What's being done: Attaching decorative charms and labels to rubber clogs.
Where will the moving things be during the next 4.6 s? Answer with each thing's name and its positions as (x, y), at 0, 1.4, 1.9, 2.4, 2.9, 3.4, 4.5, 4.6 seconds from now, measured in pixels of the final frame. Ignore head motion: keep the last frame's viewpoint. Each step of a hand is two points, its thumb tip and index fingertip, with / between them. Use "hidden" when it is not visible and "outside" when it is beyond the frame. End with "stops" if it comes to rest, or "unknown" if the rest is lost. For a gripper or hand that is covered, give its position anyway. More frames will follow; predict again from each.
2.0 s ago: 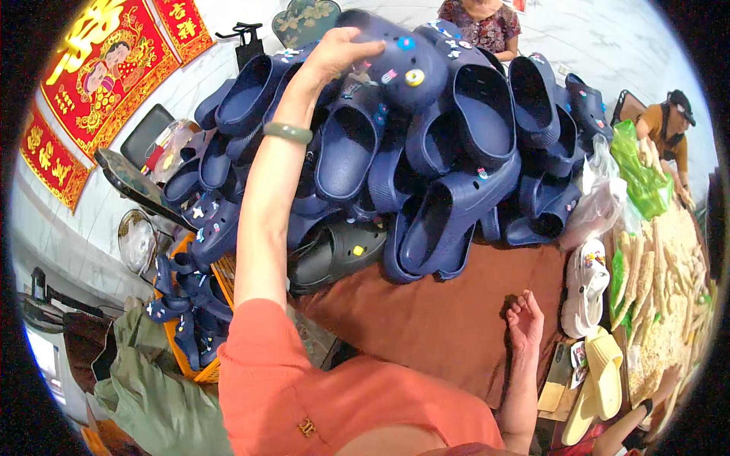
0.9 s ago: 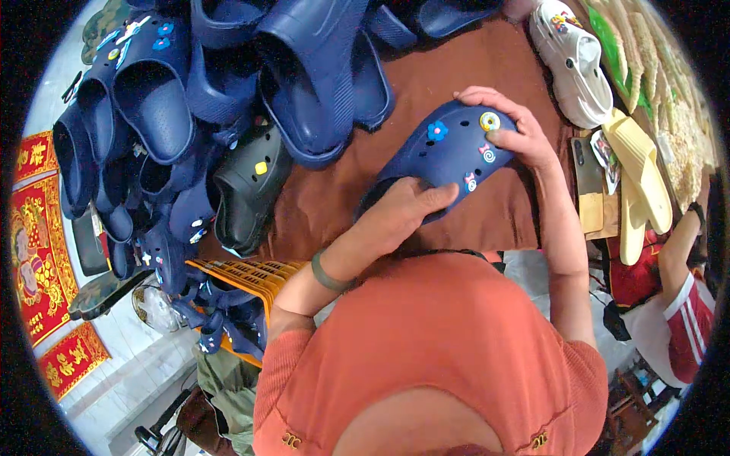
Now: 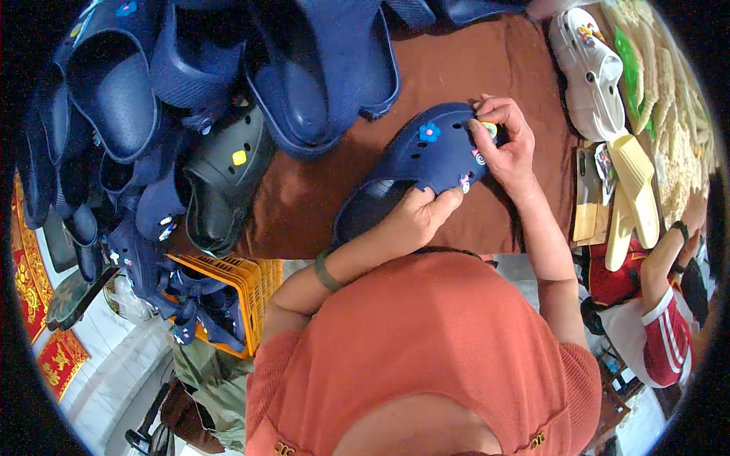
round yellow charm: (489, 130) hidden hidden hidden hidden hidden (504, 120) (499, 122)
blue flower charm: (429, 132) (426, 129) (421, 126) (414, 124) (414, 124) (422, 129) (411, 120) (412, 122)
lollipop charm with pink bow: (479, 157) (477, 154) (470, 149) (467, 142) (465, 145) (475, 159) (497, 173) (501, 142)
lollipop charm with pink bow: (465, 182) (461, 180) (456, 177) (451, 172) (451, 172) (457, 179) (448, 169) (450, 170)
left hand: (454, 205)/(464, 196) (444, 206)/(457, 195) (447, 184)/(450, 194) (437, 190)/(442, 183) (446, 185)/(447, 193) (439, 205)/(442, 204) (436, 185)/(439, 185) (437, 175)/(440, 179)
right hand: (470, 121)/(481, 119) (477, 186)/(456, 143) (465, 160)/(454, 137) (460, 149)/(461, 136) (470, 153)/(470, 143) (480, 157)/(485, 157) (499, 172)/(505, 172) (505, 131)/(511, 131)

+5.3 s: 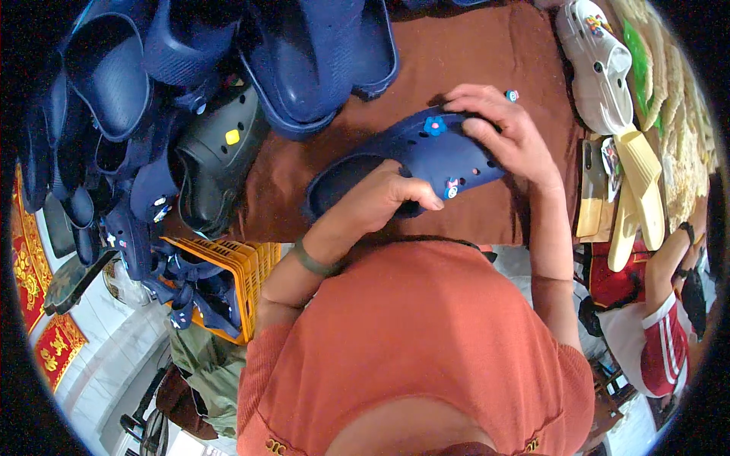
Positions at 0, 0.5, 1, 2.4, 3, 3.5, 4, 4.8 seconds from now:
navy blue rubber clog: (411, 160) (401, 157) (399, 160) (402, 133) (394, 131) (394, 131) (393, 134) (401, 136)
blue flower charm: (435, 125) hidden hidden (527, 94) hidden hidden hidden hidden
lollipop charm with pink bow: (452, 187) (451, 186) (449, 186) (436, 152) (436, 149) (435, 148) (436, 159) hidden
left hand: (431, 201)/(442, 179) (435, 202)/(440, 187) (431, 196)/(434, 190) (419, 169)/(430, 171) (407, 149)/(412, 109) (407, 151)/(412, 133) (397, 164)/(417, 134) (396, 156)/(402, 133)
right hand: (465, 127)/(453, 109) (430, 127)/(433, 116) (422, 118)/(435, 112) (538, 86)/(524, 75) (429, 171)/(416, 129) (424, 156)/(429, 136) (430, 169)/(440, 153) (436, 191)/(444, 176)

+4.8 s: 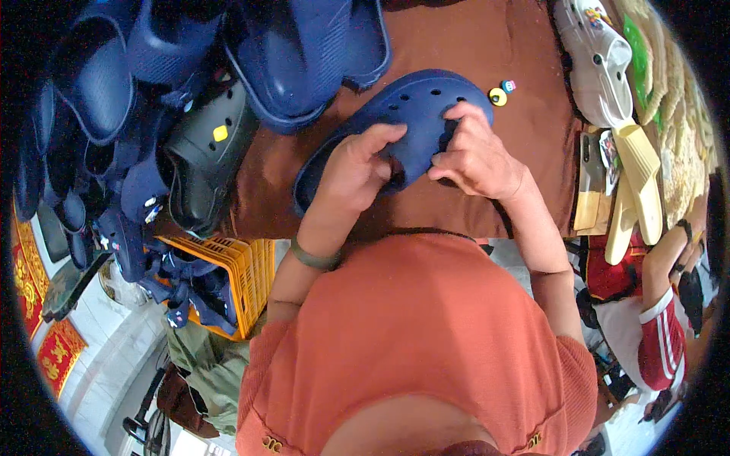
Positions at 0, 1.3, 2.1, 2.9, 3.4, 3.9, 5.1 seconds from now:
navy blue rubber clog: (394, 128) (390, 128) (382, 128) (393, 131) (378, 149) stops
round yellow charm: (497, 97) (497, 97) (497, 97) (497, 97) (495, 100) (465, 136) (454, 110)
lollipop charm with pink bow: hidden (431, 150) (432, 147) (486, 66) stops
left hand: (389, 149)/(395, 125) (422, 169)/(408, 154) (419, 154)/(393, 173) (419, 160)/(417, 156) (418, 176)/(421, 168) (418, 187)/(422, 176) (413, 195)/(423, 183)
right hand: (430, 184)/(439, 169) (431, 162)/(426, 136) (426, 159)/(437, 142) (498, 77)/(501, 68) (501, 105)/(500, 91) (477, 135)/(471, 119) (476, 113)/(461, 109)

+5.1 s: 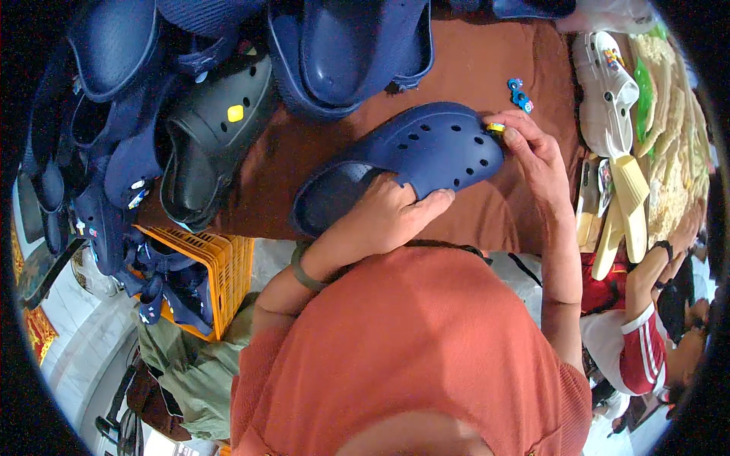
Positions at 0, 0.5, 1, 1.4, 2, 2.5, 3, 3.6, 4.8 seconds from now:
navy blue rubber clog: (401, 157) (398, 156) (400, 158) (404, 156) (406, 154) (395, 159) (428, 154) (403, 152) (409, 174)
round yellow charm: (496, 128) (486, 139) (478, 144) (495, 143) (503, 143) (491, 151) (515, 132) (478, 144) (488, 173)
left hand: (436, 204)/(447, 193) (435, 208)/(445, 196) (438, 201)/(441, 194) (440, 194)/(435, 187) (431, 200)/(430, 186) (409, 191)/(404, 191) (419, 200)/(439, 178) (403, 192)/(436, 181) (439, 245)/(447, 239)
right hand: (504, 132)/(489, 125) (491, 152)/(489, 128) (481, 189)/(478, 161) (484, 154)/(486, 137) (475, 151)/(486, 134) (467, 166)/(466, 144) (508, 141)/(498, 127) (501, 178)/(488, 142) (484, 176)/(499, 119)

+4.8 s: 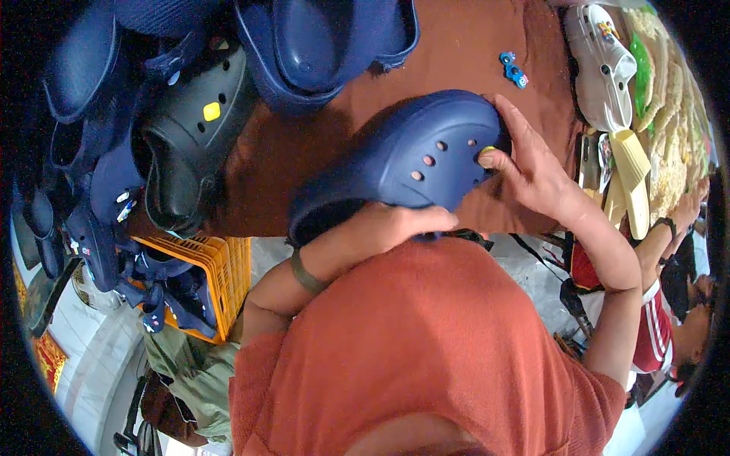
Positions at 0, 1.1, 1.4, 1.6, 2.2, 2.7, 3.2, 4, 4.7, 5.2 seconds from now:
navy blue rubber clog: (401, 160) (396, 135) (396, 135) (397, 134) (395, 139) (397, 144) (393, 140) (392, 139) (401, 142) (405, 140)
round yellow charm: (487, 156) (479, 127) (476, 125) (478, 125) (485, 126) (490, 132) (480, 125) (481, 118) (488, 142) (535, 135)
left hand: (438, 234)/(446, 228) (409, 170)/(428, 146) (409, 167)/(429, 139) (406, 165)/(429, 143) (395, 186)/(423, 185) (416, 196)/(427, 201) (399, 188)/(429, 190) (429, 185)/(432, 190) (396, 186)/(419, 187) (386, 185)/(418, 183)
right hand: (482, 158)/(496, 98) (494, 133)/(487, 116) (485, 132)/(484, 116) (489, 132)/(482, 119) (485, 139)/(485, 107) (486, 142)/(476, 98) (494, 129)/(488, 118) (495, 126)/(491, 105) (485, 156)/(497, 136) (551, 143)/(533, 117)

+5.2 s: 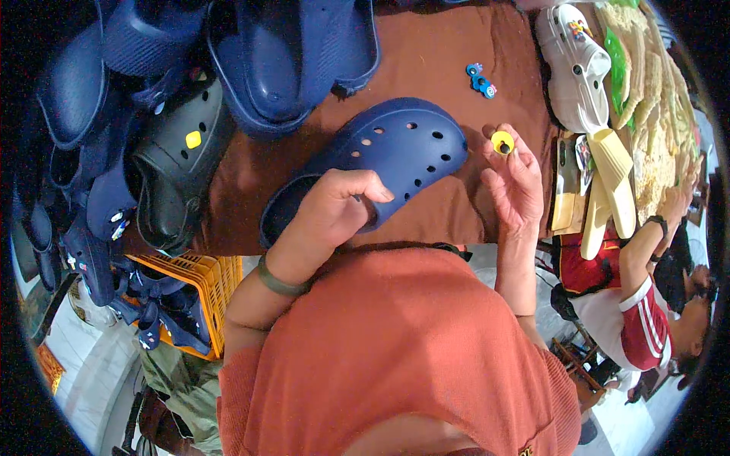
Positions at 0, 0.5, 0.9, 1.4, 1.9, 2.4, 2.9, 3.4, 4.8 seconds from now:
navy blue rubber clog: (371, 160) (364, 162) (360, 167) (370, 180) (367, 175) (356, 178) (363, 171) (366, 158) (364, 167)
round yellow charm: (503, 144) (481, 135) (444, 140) (457, 158) (452, 149) (459, 151) (450, 144) (436, 129) (433, 128)
blue flower charm: (480, 83) (480, 83) (480, 83) (480, 83) (480, 83) (480, 83) (480, 83) (480, 83) (425, 183)
left hand: (355, 204)/(385, 201) (380, 198)/(389, 195) (380, 209)/(397, 216) (412, 259)/(411, 255) (397, 230)/(407, 234) (415, 221)/(412, 185) (388, 208)/(406, 205) (380, 181)/(399, 175) (380, 190)/(380, 161)
right hand: (519, 150)/(501, 125) (484, 138)/(487, 115) (450, 143)/(453, 130) (461, 175)/(454, 115) (453, 170)/(453, 118) (466, 165)/(459, 141) (444, 153)/(441, 116) (509, 80)/(509, 75) (437, 189)/(444, 179)

